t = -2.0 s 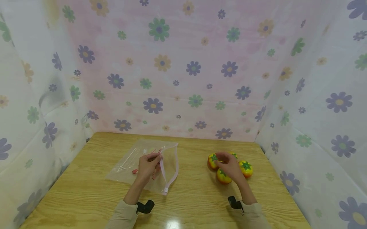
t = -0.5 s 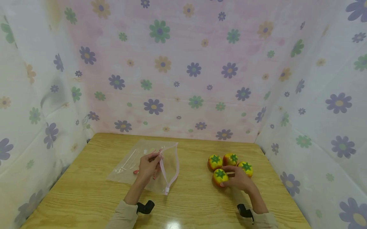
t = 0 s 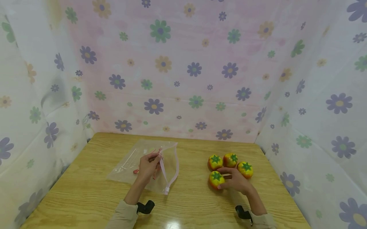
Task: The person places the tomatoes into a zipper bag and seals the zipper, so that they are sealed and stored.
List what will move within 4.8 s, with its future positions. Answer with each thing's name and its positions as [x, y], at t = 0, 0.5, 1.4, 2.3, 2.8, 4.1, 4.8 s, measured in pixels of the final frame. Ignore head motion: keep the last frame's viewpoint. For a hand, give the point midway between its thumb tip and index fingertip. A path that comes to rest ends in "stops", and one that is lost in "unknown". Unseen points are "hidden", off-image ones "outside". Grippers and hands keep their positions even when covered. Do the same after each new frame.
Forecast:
yellow-red tomato: [216, 180] [211, 182] [195, 180] [174, 172] [172, 171] [169, 168] [168, 165]
right hand: [221, 179] [216, 180] [200, 179] [179, 173] [176, 171] [173, 168] [171, 165]

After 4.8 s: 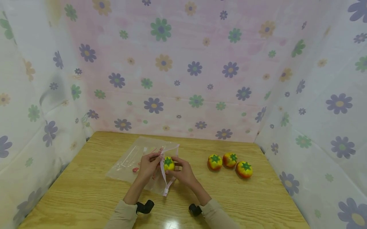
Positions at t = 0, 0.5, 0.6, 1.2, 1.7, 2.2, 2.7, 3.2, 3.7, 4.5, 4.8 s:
right hand: [171, 165] [171, 164] [171, 164] [170, 164] [170, 165] [167, 165] [168, 165] [178, 161] [188, 161] [208, 153] [215, 152]

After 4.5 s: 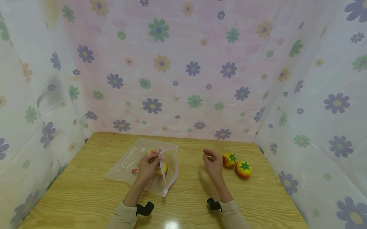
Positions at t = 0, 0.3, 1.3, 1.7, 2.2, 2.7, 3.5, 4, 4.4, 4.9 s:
yellow-red tomato: [213, 162] [213, 162] [211, 162] [210, 161] [210, 161] [210, 161] [209, 162] [208, 162] [206, 164] [204, 166]
right hand: [207, 153] [214, 152] [216, 159] [214, 158] [213, 158] [214, 159] [213, 160] [212, 161] [210, 162] [208, 164]

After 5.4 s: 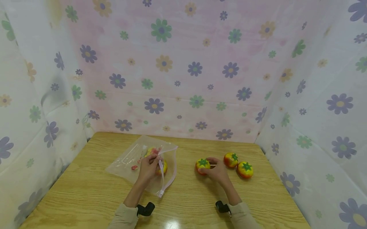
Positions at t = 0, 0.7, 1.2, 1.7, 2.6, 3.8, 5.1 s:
yellow-red tomato: [202, 167] [196, 168] [189, 169] [180, 171] [172, 173] [168, 171] [167, 167]
right hand: [206, 165] [199, 167] [193, 168] [184, 171] [174, 173] [172, 170] [169, 168]

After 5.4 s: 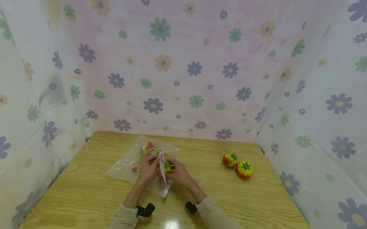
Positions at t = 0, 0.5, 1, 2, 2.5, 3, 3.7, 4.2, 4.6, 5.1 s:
right hand: [167, 168] [167, 169] [174, 167] [204, 161] [221, 159] [237, 157] [250, 166] [250, 168] stops

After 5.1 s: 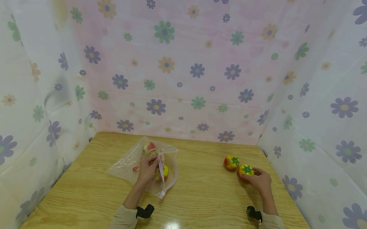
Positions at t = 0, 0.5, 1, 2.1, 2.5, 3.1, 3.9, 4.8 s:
yellow-red tomato: [246, 172] [249, 171] [248, 169] [237, 167] [229, 168] [213, 174] [196, 179] [177, 179]
right hand: [251, 172] [253, 171] [253, 169] [242, 167] [234, 169] [217, 175] [200, 179] [181, 179]

